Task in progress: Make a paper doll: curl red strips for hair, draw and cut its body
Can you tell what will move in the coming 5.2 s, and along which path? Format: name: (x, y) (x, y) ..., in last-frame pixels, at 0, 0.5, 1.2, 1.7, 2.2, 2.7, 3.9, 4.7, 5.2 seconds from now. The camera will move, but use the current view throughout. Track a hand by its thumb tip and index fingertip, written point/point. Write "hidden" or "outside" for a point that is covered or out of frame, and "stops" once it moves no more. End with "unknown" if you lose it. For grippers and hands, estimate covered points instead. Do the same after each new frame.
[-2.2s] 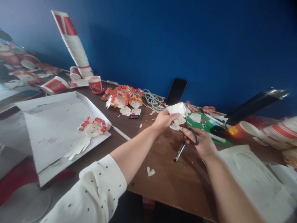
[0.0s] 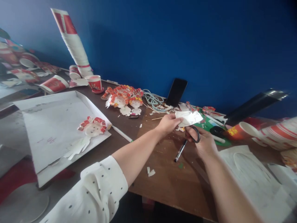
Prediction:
black-handled scissors: (192, 131) (192, 130) (208, 124) (201, 124) (185, 129) stops
white paper cup cutout: (189, 118) (189, 118) (188, 116) (183, 117) (176, 109) (179, 110) stops
left hand: (183, 119)/(183, 121) (182, 118)/(182, 119) (184, 121)/(182, 118) (188, 123)/(185, 119) (180, 116)/(178, 114) (180, 117)/(179, 118) (182, 117)/(180, 116) (181, 117)/(179, 117) (180, 114)/(178, 114)
right hand: (186, 126)/(187, 134) (186, 126)/(188, 134) (198, 122)/(201, 119) (190, 124)/(192, 121) (181, 128)/(176, 125) (181, 127)/(177, 125) (181, 126)/(180, 133) (180, 126)/(182, 136) (179, 127)/(177, 128)

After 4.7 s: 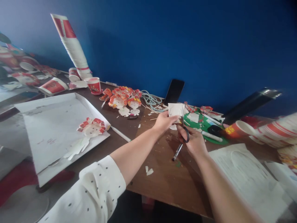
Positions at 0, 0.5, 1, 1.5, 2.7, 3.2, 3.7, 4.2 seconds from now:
right hand: (177, 125)/(179, 135) (176, 127)/(174, 128) (177, 126)/(179, 134) (177, 126)/(181, 136) (178, 126)/(179, 134) (179, 127)/(182, 136) stops

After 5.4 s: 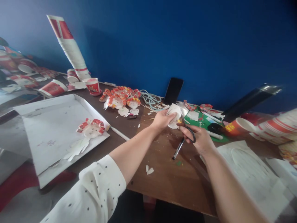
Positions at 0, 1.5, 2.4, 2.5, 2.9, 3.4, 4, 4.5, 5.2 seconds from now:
white paper cup cutout: (176, 113) (177, 113) (177, 115) (176, 115) (177, 117) (178, 118) (181, 120) stops
right hand: (180, 126)/(180, 131) (181, 126)/(180, 131) (179, 125)/(184, 135) (179, 126)/(183, 135) (178, 126)/(181, 134) (178, 126)/(183, 135) stops

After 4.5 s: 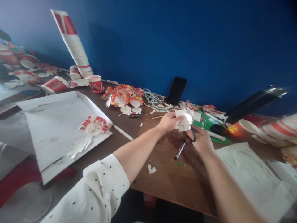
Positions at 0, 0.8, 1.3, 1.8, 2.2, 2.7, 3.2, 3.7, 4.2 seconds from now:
black-handled scissors: (191, 132) (192, 132) (191, 132) (204, 121) (206, 124) (205, 124) (201, 123) (203, 123) (206, 123)
right hand: (182, 127)/(187, 137) (182, 127)/(188, 137) (182, 128)/(186, 134) (195, 120)/(195, 119) (197, 122)/(199, 117) (194, 122)/(197, 118) (191, 123)/(193, 118) (192, 122)/(194, 118) (193, 124)/(197, 119)

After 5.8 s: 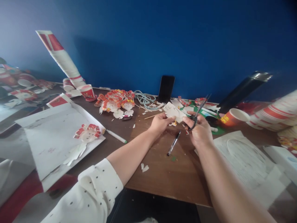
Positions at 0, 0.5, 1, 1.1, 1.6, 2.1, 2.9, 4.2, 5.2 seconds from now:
black-handled scissors: (196, 116) (196, 116) (195, 116) (195, 115) (194, 115) (192, 116) (175, 123) (172, 125) (173, 124)
white paper cup cutout: (174, 113) (172, 112) (174, 112) (174, 112) (174, 113) (172, 113) (163, 107) (165, 104) (166, 103)
left hand: (177, 117)/(174, 118) (175, 115)/(171, 118) (177, 116)/(173, 121) (176, 117)/(173, 121) (175, 117)/(174, 120) (174, 116)/(169, 118) (166, 108)/(163, 111) (168, 109)/(166, 108) (168, 110)/(166, 110)
right hand: (183, 118)/(188, 113) (183, 116)/(187, 112) (181, 118)/(187, 113) (181, 117)/(187, 113) (181, 118)/(187, 113) (179, 118)/(185, 113) (170, 121)/(168, 120) (166, 126)/(165, 123) (167, 124)/(165, 124)

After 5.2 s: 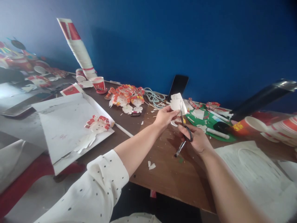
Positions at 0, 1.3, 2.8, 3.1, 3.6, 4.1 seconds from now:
right hand: (178, 125)/(175, 125) (177, 125)/(177, 130) (178, 125)/(179, 133) (178, 124)/(177, 128) (178, 125)/(177, 125) (178, 124)/(178, 129)

